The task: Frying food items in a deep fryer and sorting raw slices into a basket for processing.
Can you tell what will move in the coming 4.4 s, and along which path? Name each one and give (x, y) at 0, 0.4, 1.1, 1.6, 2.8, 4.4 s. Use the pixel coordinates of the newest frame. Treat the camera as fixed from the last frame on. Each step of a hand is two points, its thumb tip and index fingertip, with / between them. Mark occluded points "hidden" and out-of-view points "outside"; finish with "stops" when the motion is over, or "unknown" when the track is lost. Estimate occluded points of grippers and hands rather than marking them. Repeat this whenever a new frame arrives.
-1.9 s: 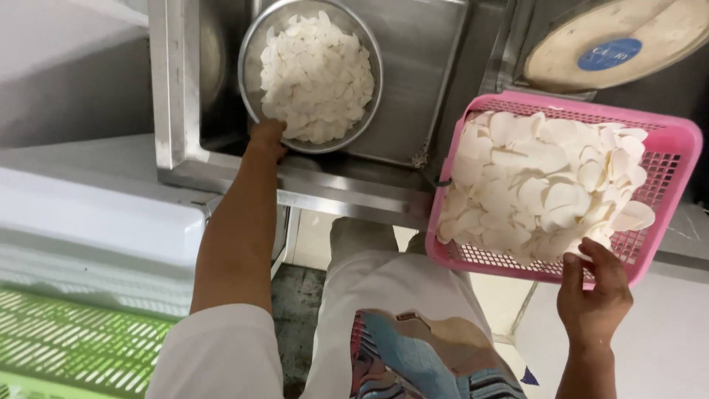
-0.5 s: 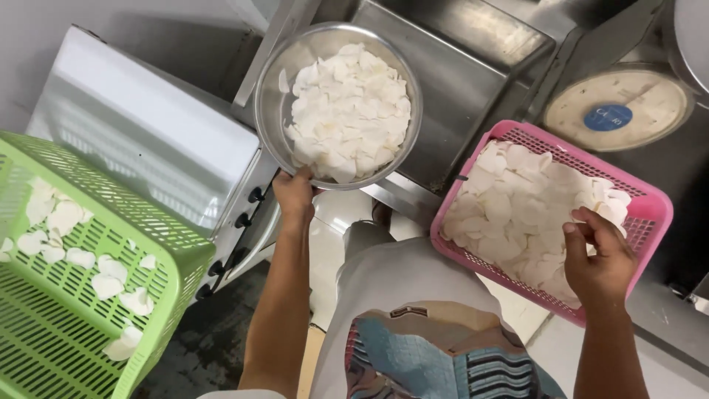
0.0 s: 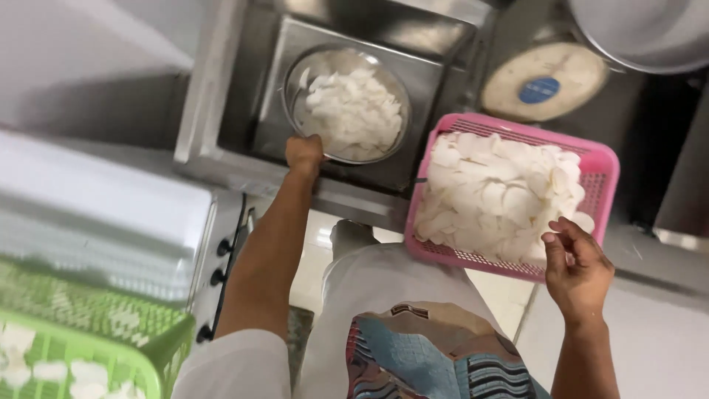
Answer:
steel bowl of white slice scraps: (347, 104) (364, 102) (424, 93) stops
handful of white slices: hidden hidden (539, 196) (539, 217) (542, 220) outside
left hand: (314, 144)/(317, 146) (341, 162)/(330, 159) (498, 215)/(517, 174) (495, 226)/(508, 202) (497, 215)/(502, 204) outside
right hand: (551, 238)/(555, 227) (559, 266)/(573, 254) (515, 224)/(528, 169) (523, 237)/(526, 195) (542, 236)/(530, 203) outside

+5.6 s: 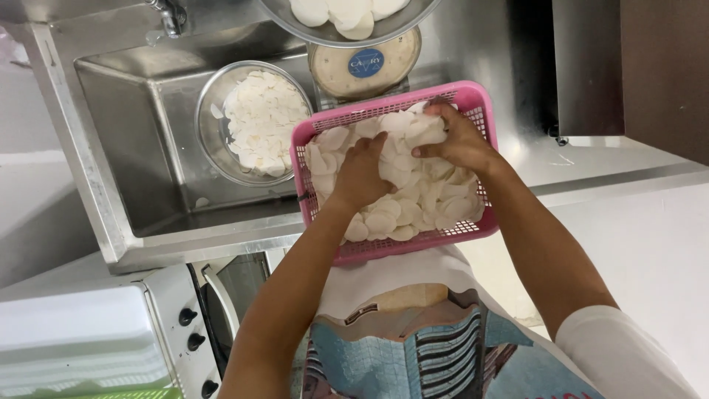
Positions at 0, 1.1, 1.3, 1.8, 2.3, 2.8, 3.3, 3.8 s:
handful of white slices: (408, 142) (436, 175) (451, 175) outside outside hidden hidden hidden
handful of white slices: hidden hidden hidden hidden hidden hidden (423, 185) (438, 180)
left hand: (394, 189)/(383, 134) (391, 192)/(399, 157) (388, 187)/(392, 146) outside outside (370, 184)/(365, 150) (394, 201)/(405, 179) (389, 197)/(396, 175)
right hand: (411, 155)/(425, 109) (459, 197)/(459, 140) (484, 183)/(476, 122) outside unknown

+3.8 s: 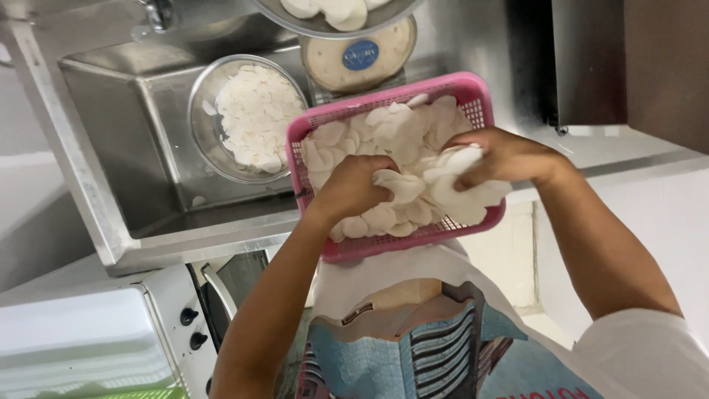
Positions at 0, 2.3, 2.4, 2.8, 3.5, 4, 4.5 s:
handful of white slices: (441, 183) outside stops

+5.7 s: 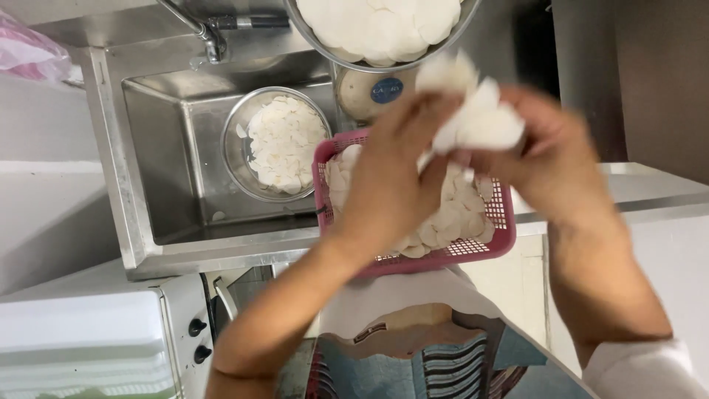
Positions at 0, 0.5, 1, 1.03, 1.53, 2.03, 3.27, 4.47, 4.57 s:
handful of white slices: (468, 109) (433, 71) (395, 29) (395, 29) hidden hidden hidden hidden hidden

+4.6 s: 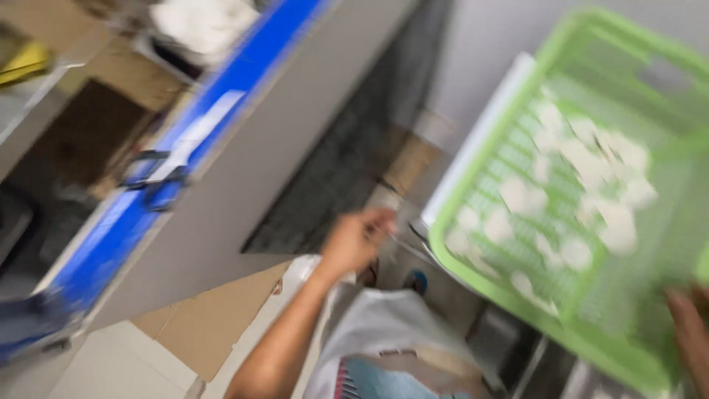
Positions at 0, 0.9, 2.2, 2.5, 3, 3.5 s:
broad white slice: hidden hidden (568, 176) (570, 174) (588, 182) (581, 177)
small round white slice: hidden hidden hidden (580, 168) (607, 156) (607, 148)
left hand: (391, 228)/(395, 216) (509, 205)/(511, 189) (555, 186)/(560, 172) (563, 163)/(575, 150) (588, 174)/(589, 159) (565, 171)/(568, 165)
right hand: (674, 294)/(670, 285) (592, 218)/(591, 200) (557, 189)/(557, 170) (577, 177)/(574, 167) (605, 163)/(605, 169) (604, 150)/(609, 163)

